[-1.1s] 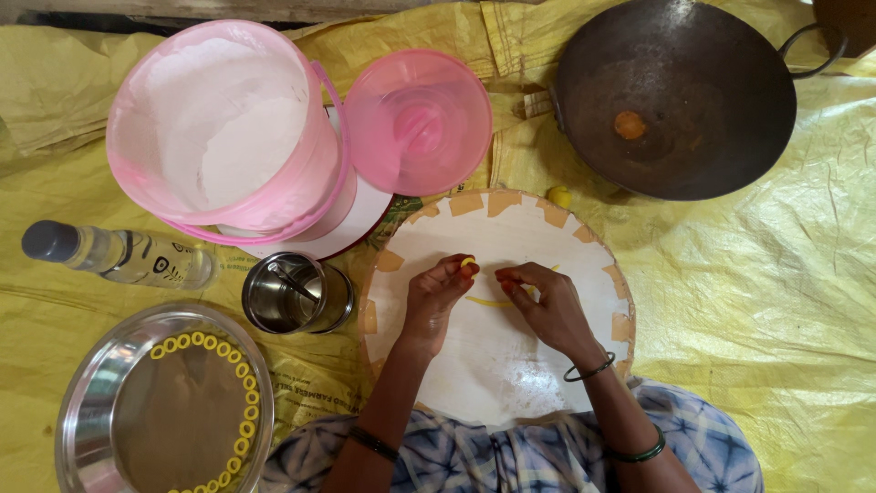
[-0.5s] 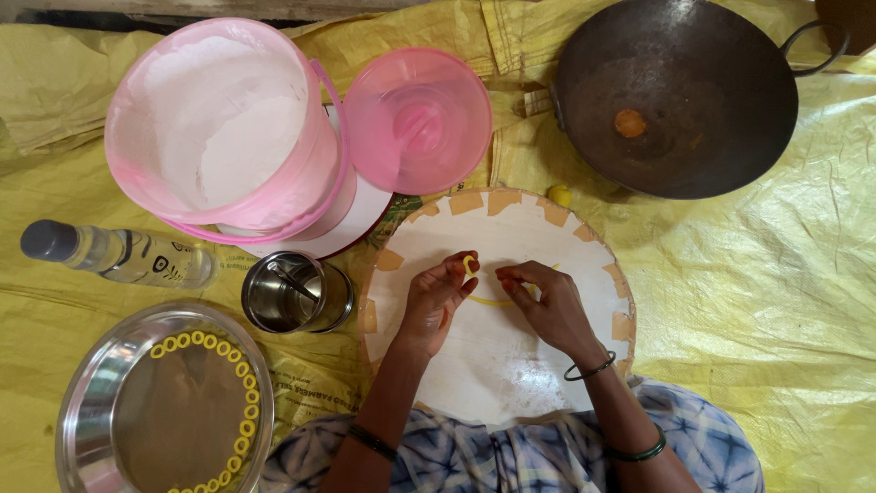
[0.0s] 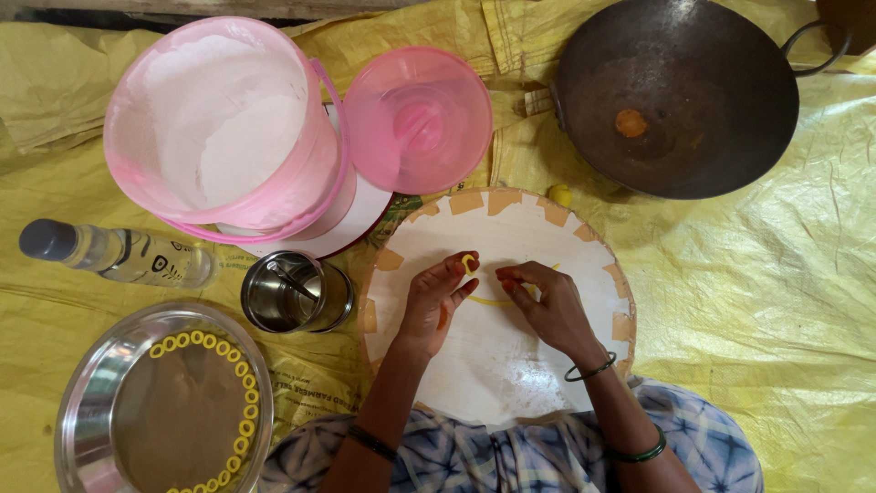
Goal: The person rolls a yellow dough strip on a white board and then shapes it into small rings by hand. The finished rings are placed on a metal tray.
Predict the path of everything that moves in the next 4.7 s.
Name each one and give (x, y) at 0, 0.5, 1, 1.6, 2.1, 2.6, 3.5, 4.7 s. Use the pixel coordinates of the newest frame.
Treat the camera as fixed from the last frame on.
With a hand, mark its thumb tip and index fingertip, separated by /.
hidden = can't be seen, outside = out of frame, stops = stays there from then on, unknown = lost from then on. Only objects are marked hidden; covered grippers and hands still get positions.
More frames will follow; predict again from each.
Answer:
small yellow dough ring: (468, 262) (469, 262) (470, 262) (483, 270) (494, 282) (496, 285) (492, 278) (491, 280)
left hand: (461, 271)/(468, 264) (456, 272)/(465, 265) (462, 276)/(470, 263) (482, 281)/(482, 265) (485, 287)/(492, 283) stops

